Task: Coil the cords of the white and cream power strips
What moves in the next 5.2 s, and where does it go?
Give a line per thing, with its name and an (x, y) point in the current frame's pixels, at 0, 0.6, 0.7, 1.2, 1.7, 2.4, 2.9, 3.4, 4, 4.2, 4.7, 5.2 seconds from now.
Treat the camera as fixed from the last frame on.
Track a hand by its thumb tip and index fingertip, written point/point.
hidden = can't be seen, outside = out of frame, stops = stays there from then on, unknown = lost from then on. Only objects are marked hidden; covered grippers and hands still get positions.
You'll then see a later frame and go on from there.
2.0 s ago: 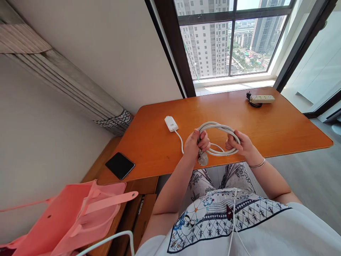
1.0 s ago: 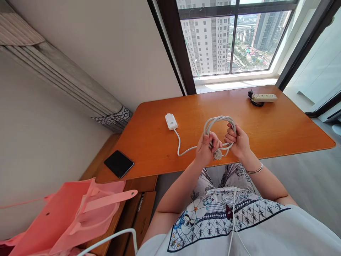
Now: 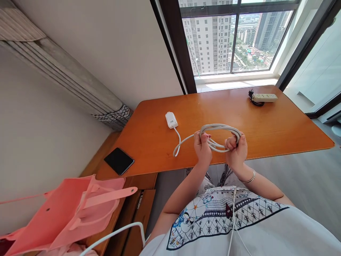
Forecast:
white power strip with white cord: (172, 120) (172, 120) (171, 120) (170, 121) (172, 122) (173, 123) (173, 123) (192, 116) (210, 124) (209, 126) (210, 129) (206, 125)
left hand: (203, 131)/(205, 138) (207, 138)/(201, 141) (206, 137)/(203, 136) (209, 141)/(205, 126) (208, 136)/(212, 134) (210, 134)/(215, 142) (218, 140)/(211, 151) (206, 137)/(199, 147) (192, 111)/(194, 127) (195, 113)/(202, 127) (214, 132)/(209, 131) (216, 135)/(210, 132)
right hand: (243, 134)/(233, 140) (246, 139)/(236, 140) (247, 138)/(236, 140) (237, 127)/(229, 130) (231, 128)/(225, 132) (237, 122)/(230, 129) (223, 127)/(216, 120) (218, 127)/(223, 125) (222, 119)/(217, 122) (223, 108)/(220, 114) (225, 121)/(222, 124) (229, 125)/(226, 128)

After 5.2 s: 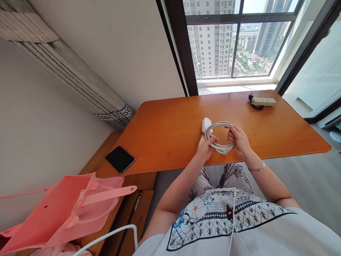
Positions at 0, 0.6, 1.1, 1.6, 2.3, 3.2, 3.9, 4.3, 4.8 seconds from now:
white power strip with white cord: (207, 126) (204, 118) (198, 112) (228, 142) (227, 143) (228, 138) (227, 135) (226, 133) (224, 132)
left hand: (216, 136)/(211, 134) (213, 134)/(207, 126) (214, 139)/(202, 123) (214, 149)/(213, 134) (216, 143)/(216, 135) (217, 136)/(213, 131) (220, 135)/(216, 131) (219, 130)/(213, 128) (216, 129)/(211, 127)

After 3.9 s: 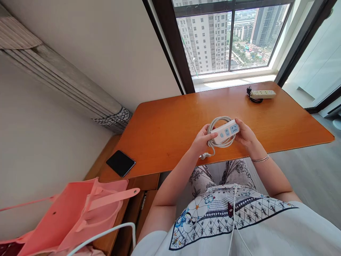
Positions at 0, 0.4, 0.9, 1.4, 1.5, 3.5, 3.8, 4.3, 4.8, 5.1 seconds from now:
white power strip with white cord: (225, 132) (223, 130) (222, 130) (230, 123) (230, 123) (271, 113) (270, 110) (267, 112) (268, 109) (268, 109)
left hand: (219, 133)/(214, 128) (217, 128)/(211, 126) (214, 126)/(209, 125) (218, 143)/(217, 141) (219, 142)/(217, 144) (222, 142)/(220, 141) (223, 143)/(221, 142) (223, 143)/(221, 143) stops
right hand: (232, 117)/(230, 123) (233, 115)/(227, 120) (230, 121)/(227, 122) (239, 119)/(237, 120) (240, 119)/(238, 120) (278, 108)/(281, 107) (275, 108)/(280, 103) (264, 108)/(260, 104) (228, 144)/(226, 136) (241, 129)/(235, 124)

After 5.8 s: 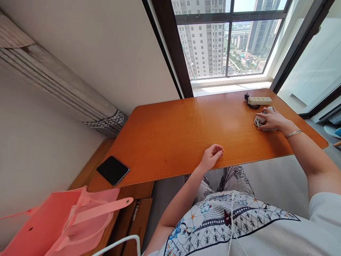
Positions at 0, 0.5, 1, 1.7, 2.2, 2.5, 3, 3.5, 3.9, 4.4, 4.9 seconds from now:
left hand: (224, 151)/(222, 150) (224, 152)/(223, 150) (224, 152)/(223, 150) (224, 152)/(223, 150) (224, 152)/(223, 150) (211, 147)/(211, 144) (200, 148)/(199, 145) stops
right hand: (257, 128)/(255, 115) (256, 126)/(259, 114) (259, 123)/(260, 114) (244, 129)/(245, 119) (222, 150)/(222, 140) (222, 151)/(223, 141) unknown

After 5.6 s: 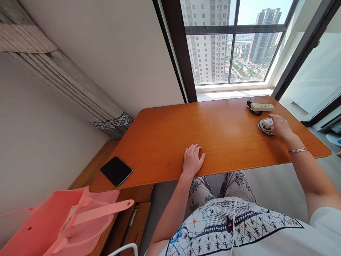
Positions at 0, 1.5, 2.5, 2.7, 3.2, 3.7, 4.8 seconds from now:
white power strip with white cord: (269, 124) (244, 136) (304, 131) (301, 127) (293, 126) (297, 129) (307, 132)
left hand: (203, 153)/(202, 149) (216, 155)/(212, 142) (122, 134)/(114, 135) (153, 135)/(153, 132) (182, 149)/(190, 139) (164, 143)/(169, 140) (200, 147)/(207, 142)
right hand: (271, 124)/(267, 116) (235, 132)/(238, 125) (291, 120)/(306, 121) (283, 126)/(296, 122) (281, 129)/(287, 122) (285, 132)/(279, 130) (255, 118)/(255, 114)

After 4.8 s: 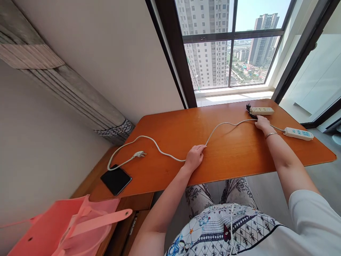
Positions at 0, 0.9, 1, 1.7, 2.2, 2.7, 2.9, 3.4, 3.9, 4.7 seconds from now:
white power strip with white cord: (298, 134) (298, 134) (298, 134) (298, 134) (298, 134) (298, 134) (298, 134) (298, 134) (298, 134) (307, 144)
cream power strip with black cord: (261, 111) (260, 111) (259, 110) (227, 137) (221, 140) (267, 119) (286, 117) (292, 131) (295, 126) (293, 126)
left hand: (200, 153)/(207, 147) (198, 153)/(201, 156) (198, 153)/(201, 155) (221, 149)/(217, 135) (211, 146)/(213, 142) (148, 138)/(156, 145) (131, 138)/(149, 142) (160, 140)/(159, 137) (162, 134)/(162, 131) (195, 147)/(197, 141)
right hand: (255, 122)/(255, 117) (259, 107)/(258, 109) (260, 104)/(258, 106) (214, 156)/(212, 153) (225, 152)/(222, 134) (265, 123)/(270, 116) (285, 122)/(289, 113) (300, 128)/(292, 125) (266, 129)/(265, 121) (231, 122)/(230, 124)

